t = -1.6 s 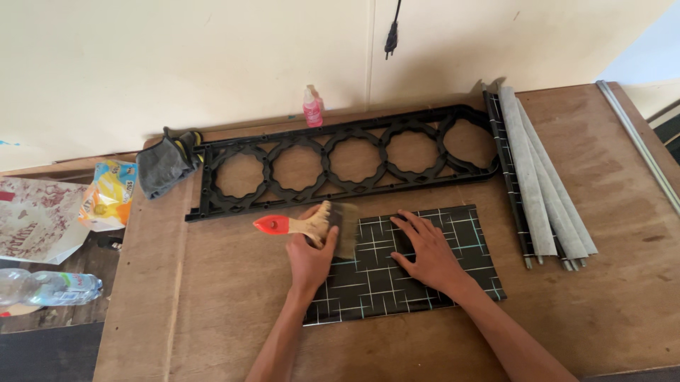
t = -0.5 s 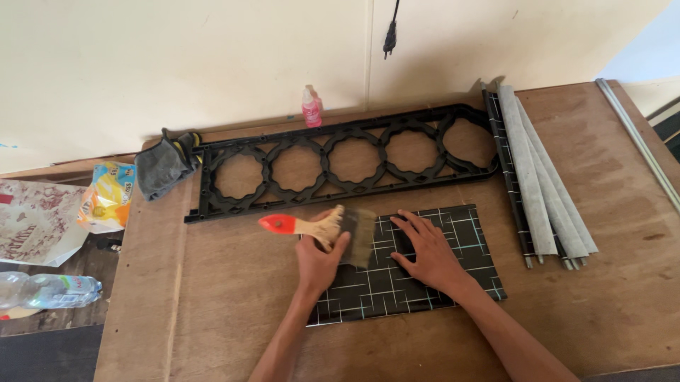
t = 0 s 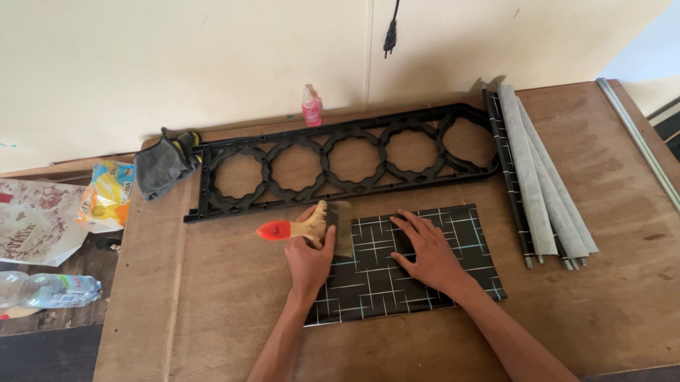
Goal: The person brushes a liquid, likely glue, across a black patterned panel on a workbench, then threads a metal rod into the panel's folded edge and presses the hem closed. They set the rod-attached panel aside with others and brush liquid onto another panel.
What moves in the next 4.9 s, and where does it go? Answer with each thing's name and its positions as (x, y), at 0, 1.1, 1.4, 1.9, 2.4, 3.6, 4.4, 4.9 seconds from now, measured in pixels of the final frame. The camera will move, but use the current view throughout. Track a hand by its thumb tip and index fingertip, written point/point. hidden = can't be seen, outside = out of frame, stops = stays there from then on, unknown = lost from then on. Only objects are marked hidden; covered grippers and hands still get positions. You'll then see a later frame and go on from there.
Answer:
wooden paintbrush with red-tipped handle: (312, 228) (310, 225) (327, 228) (329, 230) (316, 227) (324, 229) (328, 229) (330, 230)
left hand: (332, 226)/(319, 209) (330, 225)/(315, 208) (346, 234)/(331, 217) (349, 235)/(335, 217) (339, 228)/(324, 211) (346, 232)/(333, 214) (348, 233)/(333, 218) (351, 236)/(338, 217)

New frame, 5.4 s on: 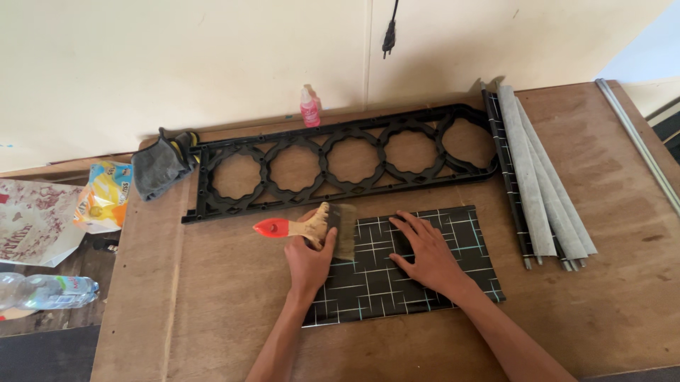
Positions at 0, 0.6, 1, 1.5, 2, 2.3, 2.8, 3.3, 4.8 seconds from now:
wooden paintbrush with red-tipped handle: (313, 228) (312, 226) (324, 229) (328, 231) (314, 229) (319, 226) stops
left hand: (333, 230)/(320, 213) (331, 228)/(317, 212) (343, 232)/(329, 216) (348, 236)/(335, 217) (336, 230)/(320, 208) (339, 229)/(325, 211) (347, 234)/(334, 215) (347, 234)/(334, 213) (343, 230)/(329, 212)

